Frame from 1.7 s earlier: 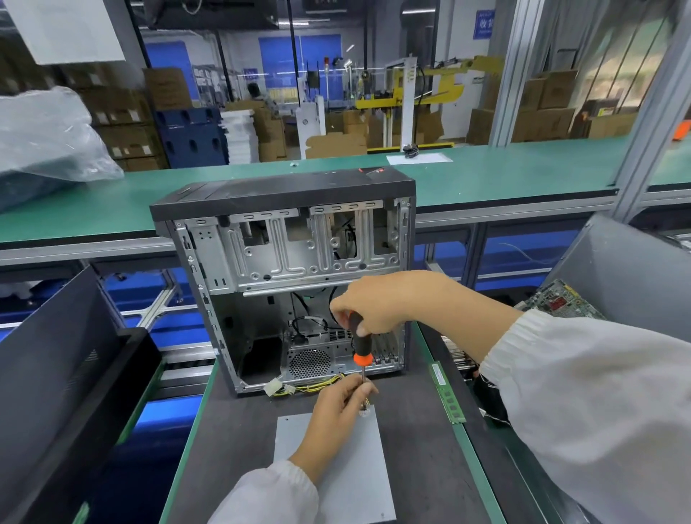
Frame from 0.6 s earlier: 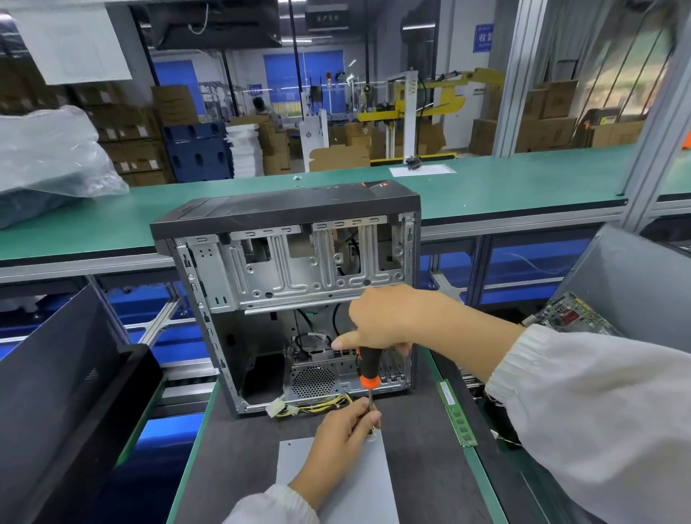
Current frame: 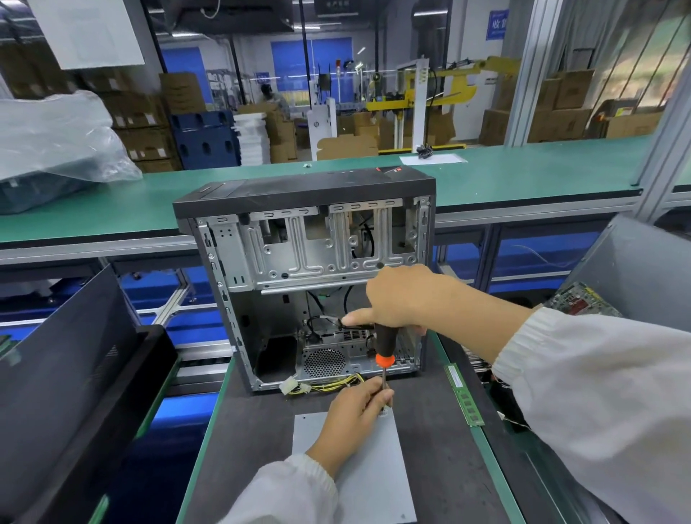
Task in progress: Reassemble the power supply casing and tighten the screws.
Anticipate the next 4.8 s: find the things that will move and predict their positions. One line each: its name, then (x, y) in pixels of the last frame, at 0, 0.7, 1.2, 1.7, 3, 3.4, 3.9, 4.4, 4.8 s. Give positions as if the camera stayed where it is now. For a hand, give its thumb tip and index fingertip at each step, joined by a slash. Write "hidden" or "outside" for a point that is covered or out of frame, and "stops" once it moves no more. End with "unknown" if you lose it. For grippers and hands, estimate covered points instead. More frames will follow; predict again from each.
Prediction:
right hand: (343, 317)/(394, 311) (350, 312)/(395, 306) (350, 326)/(394, 311) (369, 345)/(361, 316) (362, 333)/(376, 304) (385, 320)/(367, 320) (379, 325)/(374, 319) (378, 321)/(375, 321) (347, 312)/(397, 311)

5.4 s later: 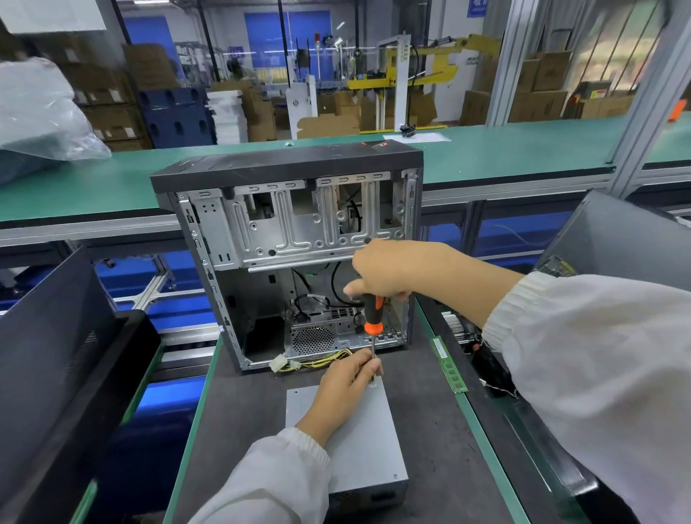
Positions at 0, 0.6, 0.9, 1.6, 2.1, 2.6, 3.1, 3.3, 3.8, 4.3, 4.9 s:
orange and black screwdriver: (374, 322) (371, 327) (375, 325) (364, 311) (360, 345) (410, 420) (418, 429) (420, 429) (418, 428) (398, 446) (416, 434)
left hand: (377, 359)/(379, 376) (377, 356)/(379, 362) (350, 356)/(362, 360) (346, 353)/(362, 374) (334, 402)/(360, 402) (387, 441)/(379, 428) (394, 457)/(380, 431) (397, 459)/(380, 429) (399, 457)/(380, 430) (397, 458)/(379, 436) (398, 457)/(379, 428)
right hand: (346, 287)/(379, 284) (380, 308)/(362, 310) (391, 299)/(367, 311) (375, 295)/(356, 290) (338, 304)/(374, 307) (399, 364)/(437, 383) (409, 373)/(447, 389) (411, 371)/(447, 388) (408, 370)/(442, 381) (377, 393)/(418, 398) (407, 382)/(445, 398)

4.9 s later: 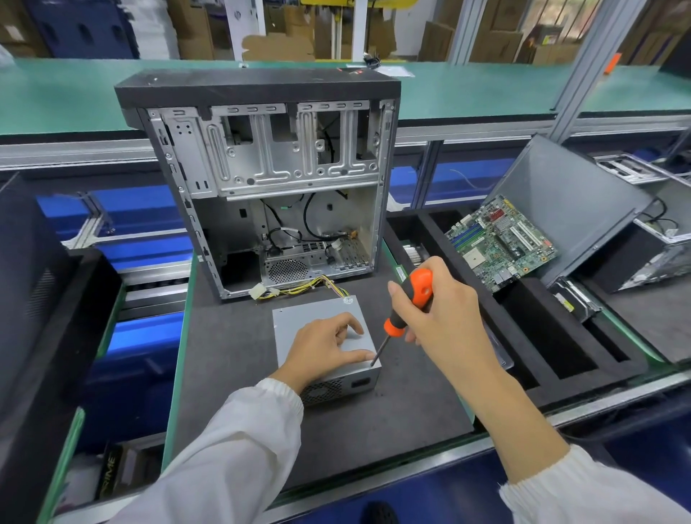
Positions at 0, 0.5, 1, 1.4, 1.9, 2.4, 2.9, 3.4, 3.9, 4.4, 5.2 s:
orange and black screwdriver: (397, 321) (390, 315) (390, 313) (385, 316) (398, 314) (385, 315) (382, 315) (382, 316) (386, 314) (389, 319) (383, 318)
left hand: (374, 351)/(358, 333) (373, 348)/(359, 333) (373, 349)/(358, 334) (359, 336)/(358, 336) (355, 336)/(359, 340) (383, 347)/(386, 351) (380, 349)/(363, 361) (380, 349)/(377, 353) (381, 342)/(391, 339) (383, 346)/(386, 343) (382, 350)/(383, 357)
right hand: (391, 284)/(421, 293) (378, 273)/(410, 282) (377, 283)/(402, 276) (364, 275)/(413, 279) (406, 299)/(393, 290) (367, 313)/(364, 282) (369, 287)/(364, 286) (347, 275)/(393, 266) (369, 273)/(386, 268) (359, 288)/(398, 277) (388, 296)/(372, 295)

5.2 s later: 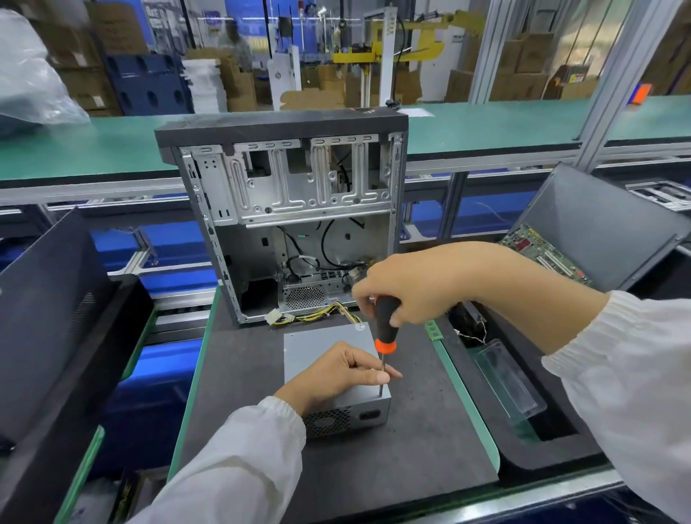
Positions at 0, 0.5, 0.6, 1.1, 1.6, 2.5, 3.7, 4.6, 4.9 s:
right hand: (390, 318)/(375, 316) (358, 309)/(393, 295) (367, 314)/(373, 303) (348, 305)/(403, 285) (353, 318)/(405, 293) (358, 302)/(398, 295) (378, 339)/(368, 308) (351, 303)/(407, 285) (395, 303)/(378, 303)

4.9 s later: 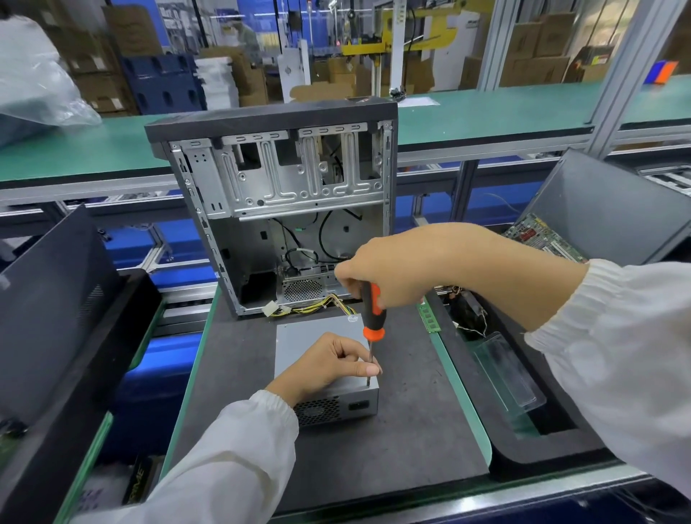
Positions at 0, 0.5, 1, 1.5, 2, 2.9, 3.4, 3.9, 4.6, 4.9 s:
orange and black screwdriver: (374, 327) (368, 323) (369, 326) (369, 325) (370, 325) (366, 327) (366, 326) (368, 327) (366, 325) (361, 319)
left hand: (380, 366)/(377, 368) (377, 367)/(374, 370) (381, 368)/(374, 372) (382, 367)/(376, 372) (384, 367)/(375, 371) (381, 369)/(375, 372) (376, 373)/(367, 378) (381, 370)/(371, 374) (378, 370)/(371, 374) (373, 372)/(374, 363)
right hand: (376, 293)/(359, 292) (329, 290)/(378, 271) (330, 308)/(362, 273) (375, 309)/(345, 293) (350, 293)/(362, 287) (378, 293)/(350, 307) (340, 297)/(364, 284) (326, 295)/(380, 281) (338, 296)/(367, 284) (359, 285)/(339, 289)

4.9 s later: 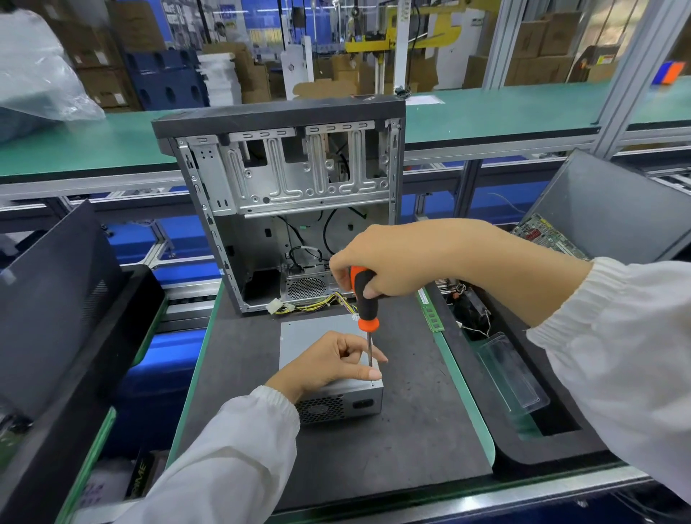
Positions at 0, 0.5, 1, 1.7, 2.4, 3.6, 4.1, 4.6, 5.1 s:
orange and black screwdriver: (368, 318) (347, 286) (290, 283) (265, 291) (275, 330) (261, 345) (264, 342) (251, 348) (257, 346)
left hand: (378, 371)/(379, 362) (346, 345)/(344, 365) (275, 350)/(277, 370) (260, 351)/(266, 364) (270, 386)/(276, 395) (279, 384)/(292, 391) (278, 395)/(290, 387) stops
right hand: (367, 284)/(347, 287) (344, 250)/(337, 247) (286, 250)/(284, 248) (271, 260)/(270, 259) (269, 297)/(270, 294) (233, 298)/(270, 291) (241, 296)/(275, 290) (215, 299)/(256, 298) (250, 327)/(243, 319)

